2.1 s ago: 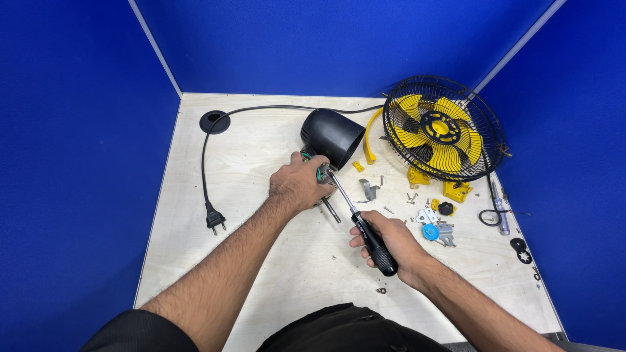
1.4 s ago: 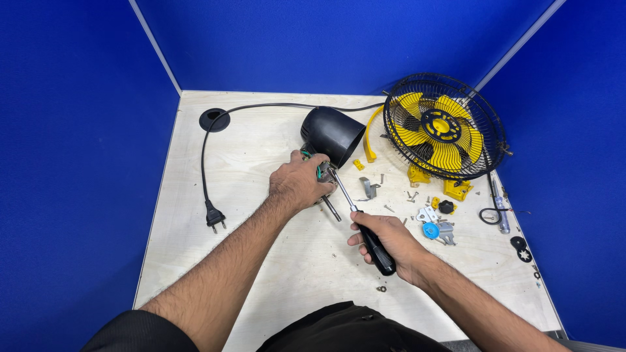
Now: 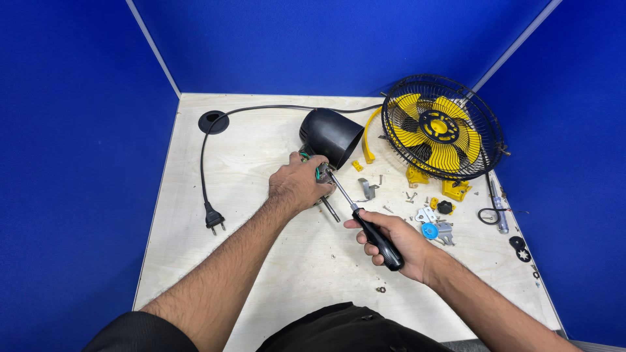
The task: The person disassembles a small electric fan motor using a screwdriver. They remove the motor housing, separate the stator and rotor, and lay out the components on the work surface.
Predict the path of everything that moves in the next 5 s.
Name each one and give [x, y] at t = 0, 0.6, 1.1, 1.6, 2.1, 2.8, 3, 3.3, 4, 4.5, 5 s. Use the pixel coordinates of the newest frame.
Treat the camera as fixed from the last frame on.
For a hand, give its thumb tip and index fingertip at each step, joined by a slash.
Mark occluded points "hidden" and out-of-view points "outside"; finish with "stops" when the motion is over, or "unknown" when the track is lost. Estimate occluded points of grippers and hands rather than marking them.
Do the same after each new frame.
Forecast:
right hand: [363, 212]/[348, 227] [357, 214]/[350, 232] [359, 217]/[350, 235] [351, 224]/[356, 233] [350, 224]/[355, 233] [352, 227]/[357, 235] [360, 217]/[350, 238] [354, 224]/[357, 234] [354, 223]/[357, 237] [351, 228]/[363, 236] [350, 225]/[356, 231]

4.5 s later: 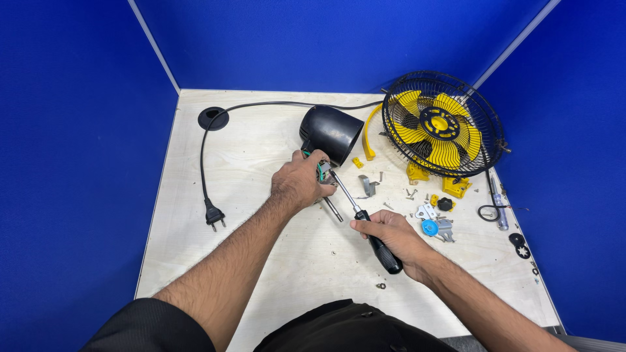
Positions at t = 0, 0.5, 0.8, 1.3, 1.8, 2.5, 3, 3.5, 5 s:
right hand: [353, 224]/[365, 232] [351, 221]/[358, 227] [357, 206]/[355, 222] [353, 219]/[353, 236] [349, 220]/[353, 237] [359, 216]/[361, 229] [358, 224]/[363, 233] [359, 225]/[366, 235] [363, 229]/[370, 235]

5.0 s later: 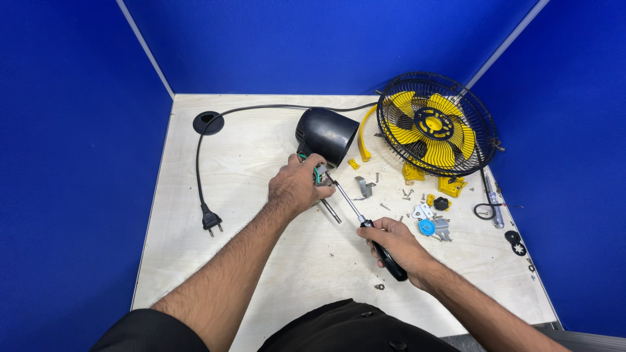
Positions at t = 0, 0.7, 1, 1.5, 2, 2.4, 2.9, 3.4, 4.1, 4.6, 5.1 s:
black-handled screwdriver: [369, 228] [355, 179] [353, 172] [405, 198] [398, 193] [389, 193] [413, 208] [395, 218] [369, 228] [376, 243] [376, 243]
fan motor with copper coils and shaft: [318, 181] [315, 188] [315, 187] [317, 185] [320, 176] [313, 180] [313, 180] [313, 182] [308, 185] [303, 183] [303, 183]
brass-colored motor end cap: hidden hidden hidden hidden hidden [301, 170] [301, 170] [300, 173] [296, 182] [289, 180] [289, 178]
left hand: [333, 193]/[321, 166] [321, 164]/[321, 173] [322, 163]/[323, 169] [323, 167]/[324, 170] [344, 169]/[332, 178] [368, 184]/[356, 208] [320, 170]/[319, 189] [309, 179]/[295, 165] [310, 187]/[296, 177] [301, 187]/[299, 181] [301, 187]/[295, 171]
right hand: [359, 231]/[367, 237] [332, 179]/[332, 184] [330, 177]/[336, 182] [386, 193]/[390, 200] [375, 193]/[375, 191] [362, 197]/[363, 192] [394, 204]/[396, 206] [381, 225]/[388, 214] [357, 229]/[367, 214] [304, 214]/[328, 169] [309, 212]/[332, 177]

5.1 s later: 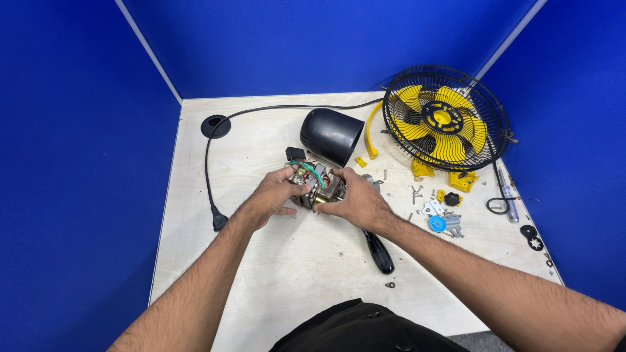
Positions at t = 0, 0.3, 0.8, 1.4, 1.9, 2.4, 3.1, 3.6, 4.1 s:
brass-colored motor end cap: [331, 191] [340, 195] [346, 202] [354, 212] [375, 215] [386, 205] [366, 156] [342, 122] [329, 148]
black plastic motor cover: [332, 135] [332, 135] [332, 135] [332, 135] [332, 135] [332, 135] [332, 135] [315, 112] [299, 117]
right hand: [317, 211]/[340, 176] [327, 217]/[351, 180] [332, 221]/[358, 189] [338, 230]/[365, 193] [360, 230]/[387, 197] [393, 203]/[393, 192] [378, 147]/[375, 152] [358, 119]/[351, 121] [351, 147]/[349, 149]

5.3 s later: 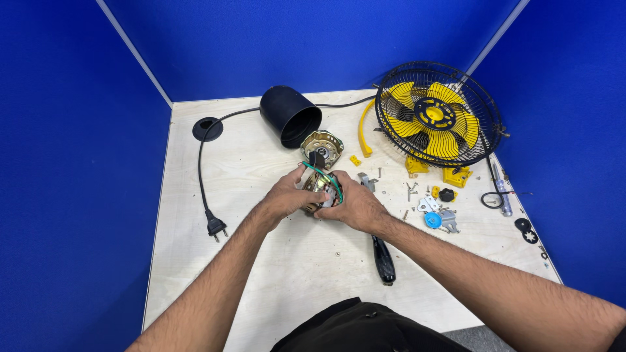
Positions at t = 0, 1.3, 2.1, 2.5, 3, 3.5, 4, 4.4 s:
brass-colored motor end cap: [312, 190] [283, 194] [287, 179] stops
left hand: [328, 198]/[304, 169] [276, 185]/[280, 194] [285, 182]/[272, 167] [336, 208]/[317, 183] [328, 203]/[320, 197] [318, 198]/[315, 190] [319, 200]/[312, 182] [318, 199]/[313, 180]
right hand: [316, 217]/[332, 181] [318, 218]/[335, 179] [318, 217]/[336, 178] [321, 218]/[330, 178] [338, 217]/[344, 209] [339, 210]/[338, 217] [337, 215]/[335, 221] [333, 218]/[334, 222]

